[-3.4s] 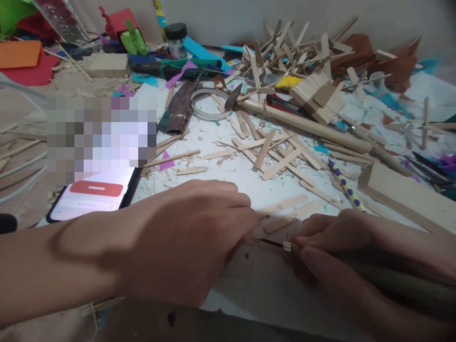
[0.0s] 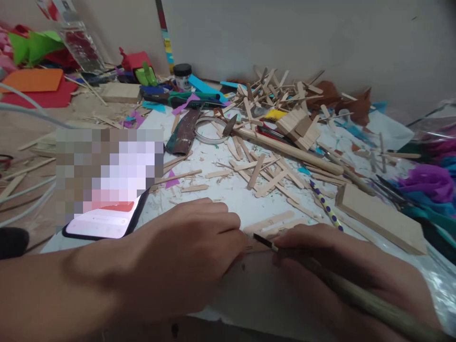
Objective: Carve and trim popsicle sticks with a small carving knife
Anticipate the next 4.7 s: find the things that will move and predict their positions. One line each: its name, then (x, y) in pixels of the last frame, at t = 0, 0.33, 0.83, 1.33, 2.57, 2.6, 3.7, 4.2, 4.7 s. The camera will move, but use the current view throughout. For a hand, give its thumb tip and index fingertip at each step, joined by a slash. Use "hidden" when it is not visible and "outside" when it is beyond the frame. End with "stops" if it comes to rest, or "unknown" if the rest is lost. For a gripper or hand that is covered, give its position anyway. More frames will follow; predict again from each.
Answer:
carving knife with olive wooden handle: (341, 286) (341, 299) (345, 303) (334, 298) (337, 293) (339, 295) (337, 231) (327, 227) (310, 223)
notched popsicle stick: (251, 250) (254, 251) (251, 251) (250, 251) hidden hidden (256, 259) (254, 259) hidden
left hand: (230, 250)/(226, 270) (227, 251)/(223, 264) (231, 246)/(235, 263) (227, 247)/(224, 271) (226, 254)/(233, 276) (225, 254)/(234, 275) (230, 243)/(228, 267) (238, 248)/(232, 267) unknown
right hand: (290, 257)/(281, 257) (290, 265)/(279, 268) (285, 262)/(279, 266) (280, 262)/(276, 267) (281, 258)/(278, 272) (283, 256)/(280, 269) (273, 238)/(282, 267) (267, 233)/(280, 269) (256, 240)/(261, 259)

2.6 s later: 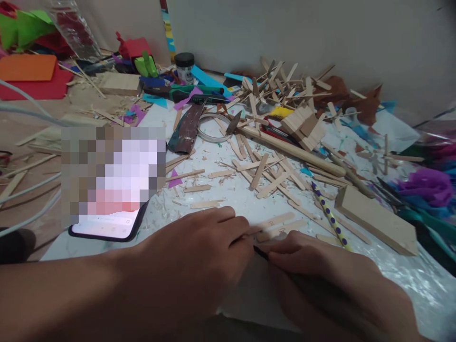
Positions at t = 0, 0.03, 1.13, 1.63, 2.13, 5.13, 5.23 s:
carving knife with olive wooden handle: (335, 296) (337, 299) (340, 238) (329, 234) (313, 229) hidden (345, 267)
notched popsicle stick: hidden hidden (257, 259) (255, 259) hidden (248, 279) (249, 280)
left hand: (229, 253)/(235, 275) (227, 254)/(236, 274) (232, 243)/(230, 265) (240, 248)/(234, 266) unknown
right hand: (282, 260)/(279, 274) (284, 258)/(281, 271) (275, 241)/(282, 268) (270, 236)/(280, 270) (259, 243)/(262, 259) unknown

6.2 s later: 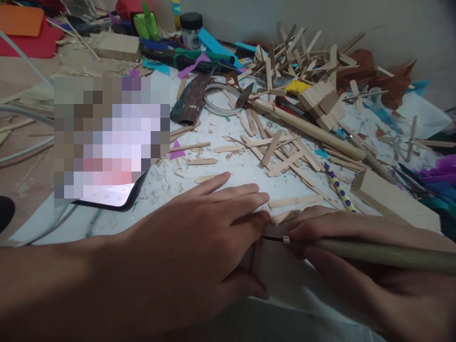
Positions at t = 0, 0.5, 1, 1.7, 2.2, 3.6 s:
carving knife with olive wooden handle: (360, 252) (351, 251) (358, 221) (357, 235) hidden (362, 232)
right hand: (298, 243)/(296, 239) (296, 244)/(291, 239) (297, 225)/(290, 227) (297, 233)/(293, 231) unknown

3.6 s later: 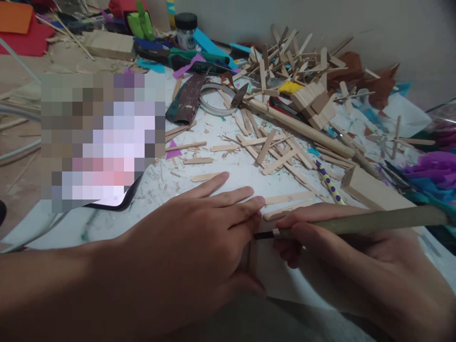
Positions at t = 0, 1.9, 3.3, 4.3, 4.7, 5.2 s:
carving knife with olive wooden handle: (349, 224) hidden (360, 243) (362, 230) (365, 255) (371, 246)
left hand: (266, 282)/(267, 223) (262, 267)/(265, 228) (265, 277)/(262, 229) (260, 276)/(260, 216) (260, 272)/(258, 218) (262, 277)/(260, 217)

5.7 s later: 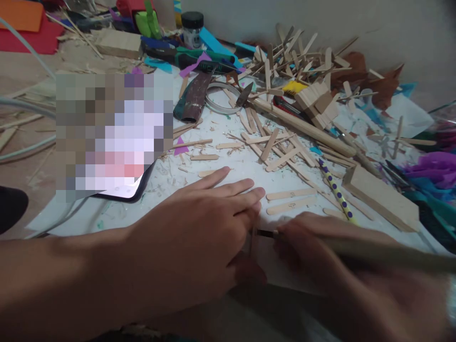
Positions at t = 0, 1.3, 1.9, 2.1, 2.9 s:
carving knife with olive wooden handle: (356, 251) (340, 212) (335, 208) (334, 208) (325, 208)
right hand: (286, 221)/(289, 247) (284, 208)/(284, 235) (283, 206)/(286, 240) (283, 207)/(284, 239) (282, 208)/(283, 244)

